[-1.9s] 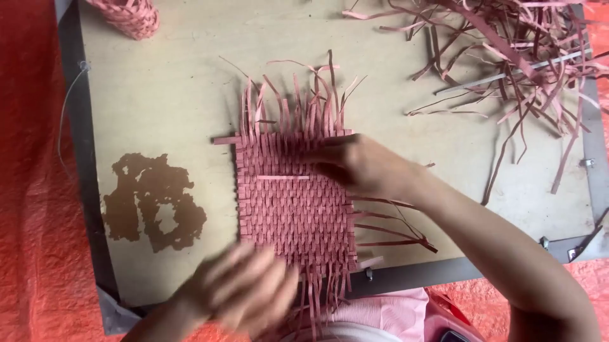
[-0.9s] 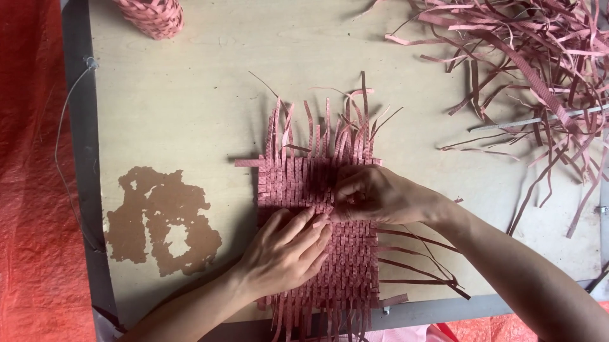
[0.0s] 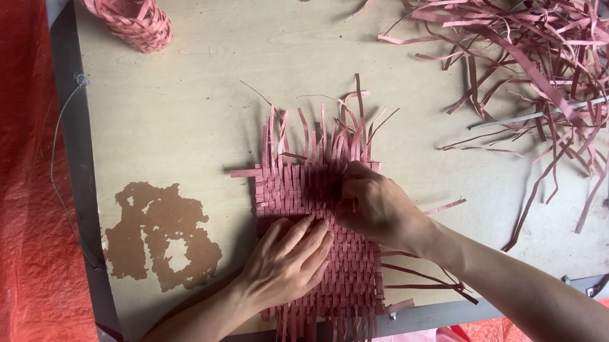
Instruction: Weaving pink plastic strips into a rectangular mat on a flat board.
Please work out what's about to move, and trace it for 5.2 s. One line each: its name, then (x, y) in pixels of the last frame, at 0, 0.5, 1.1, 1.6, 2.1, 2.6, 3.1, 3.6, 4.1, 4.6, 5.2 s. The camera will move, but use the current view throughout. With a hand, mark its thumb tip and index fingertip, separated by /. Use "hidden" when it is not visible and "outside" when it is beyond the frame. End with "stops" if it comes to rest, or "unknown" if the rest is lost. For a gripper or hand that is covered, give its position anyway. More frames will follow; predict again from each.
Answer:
left hand: (327, 265)/(332, 233) (329, 266)/(334, 232) (329, 266)/(330, 238) (328, 264)/(331, 241) (329, 262)/(332, 237) (326, 259)/(326, 246) (326, 262)/(323, 247) (324, 257)/(329, 242) (331, 261)/(333, 235) (331, 257)/(331, 240) (325, 248)/(326, 216)
right hand: (343, 207)/(345, 212) (335, 207)/(349, 219) (337, 207)/(344, 212) (341, 205)/(346, 203) (339, 206)/(345, 206) (343, 207)/(347, 202) (339, 206)/(345, 206) (340, 198)/(341, 199) (340, 204)/(342, 203) (342, 203)/(342, 203) (344, 211)/(345, 208)

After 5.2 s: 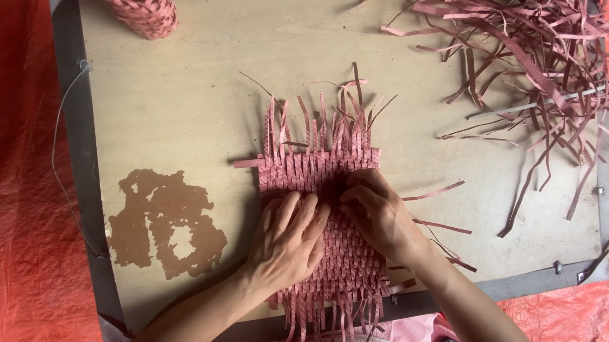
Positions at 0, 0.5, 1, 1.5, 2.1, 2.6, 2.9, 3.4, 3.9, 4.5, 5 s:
short thin pink plastic strip: hidden hidden hidden hidden (329, 200) (327, 200) (326, 199) (327, 198) (324, 199) (308, 204) (311, 203)
left hand: (324, 241)/(324, 208) (322, 239)/(324, 208) (322, 238)/(322, 206) (326, 240)/(325, 210) (324, 238)/(325, 209) (323, 234)/(324, 208) (322, 230)/(313, 198) (313, 200)/(309, 199) (308, 203)/(302, 205) (295, 210)/(288, 213) (300, 207)/(290, 217)
right hand: (342, 202)/(344, 199) (344, 193)/(339, 196) (340, 195)/(340, 197) (347, 187)/(344, 193) (343, 190)/(343, 192) (340, 193)/(344, 195) (343, 189)/(347, 192) (345, 204)/(341, 194) (341, 199)/(341, 195) (330, 196)/(332, 196) (323, 198)/(337, 198)

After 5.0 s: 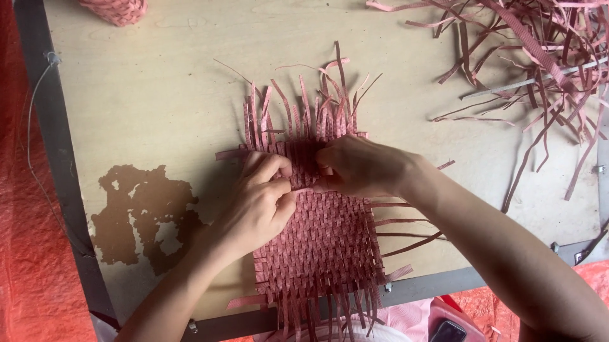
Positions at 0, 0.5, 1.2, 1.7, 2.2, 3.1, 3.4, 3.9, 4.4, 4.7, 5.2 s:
short thin pink plastic strip: (304, 190) (303, 191) (302, 189) (299, 190) (311, 188) (302, 191) (298, 192) (296, 201) (292, 186) (290, 183) (294, 190)
left hand: (292, 195)/(282, 205) (297, 194)/(287, 205) (290, 195)/(280, 208) (289, 187)/(282, 202) (302, 190)/(300, 188) (291, 193)/(290, 199) (290, 194)/(285, 198) (287, 205)/(286, 205) (295, 227)/(287, 203) stops
right hand: (315, 185)/(330, 184) (310, 185)/(326, 185) (317, 181)/(327, 176) (310, 200)/(314, 178) (337, 188)/(334, 188) (327, 188)/(336, 184) (343, 166)/(333, 169) (303, 195)/(295, 199) (300, 193)/(305, 199) (299, 183)/(311, 194) (302, 187)/(316, 195)

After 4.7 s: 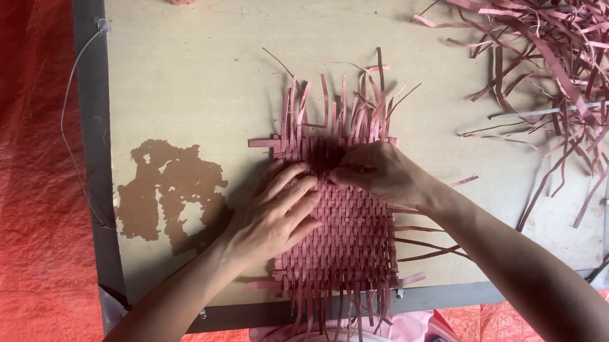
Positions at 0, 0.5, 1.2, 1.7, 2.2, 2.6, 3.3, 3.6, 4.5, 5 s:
short thin pink plastic strip: (324, 178) (325, 185) (324, 187) (324, 189) (328, 188) (328, 193) (325, 191) (326, 189) stops
right hand: (334, 178)/(342, 191) (334, 183)/(346, 193) (334, 184)/(333, 183) (325, 186)/(333, 186) (335, 190)/(334, 186) (339, 194)/(338, 189) (337, 186)/(337, 188) (336, 187)/(336, 186) (330, 185)/(336, 185) (336, 182)/(333, 185)

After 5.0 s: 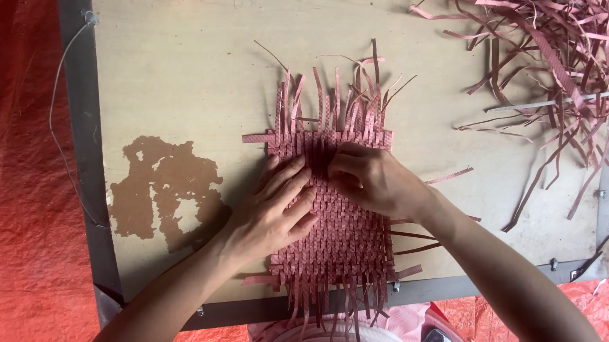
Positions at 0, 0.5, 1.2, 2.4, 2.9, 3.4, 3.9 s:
short thin pink plastic strip: (322, 181) (324, 181) (325, 183) (337, 169) (333, 169) (329, 170) (329, 174)
left hand: (316, 213)/(314, 193) (316, 211)/(312, 192) (314, 208)/(313, 184) (329, 219)/(323, 179) (324, 220)/(322, 174) (328, 219)/(318, 170) (323, 212)/(310, 173)

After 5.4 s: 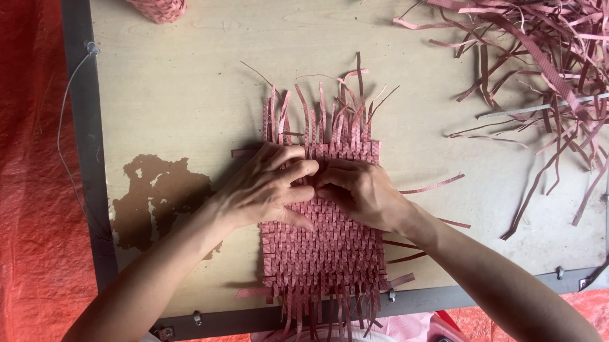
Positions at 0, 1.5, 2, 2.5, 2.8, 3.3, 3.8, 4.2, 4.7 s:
left hand: (307, 235)/(298, 194) (311, 232)/(296, 183) (304, 232)/(290, 190) (300, 224)/(286, 192) (303, 226)/(286, 192) (304, 227)/(291, 190) (303, 224)/(289, 191) (309, 228)/(283, 193) (306, 230)/(282, 192)

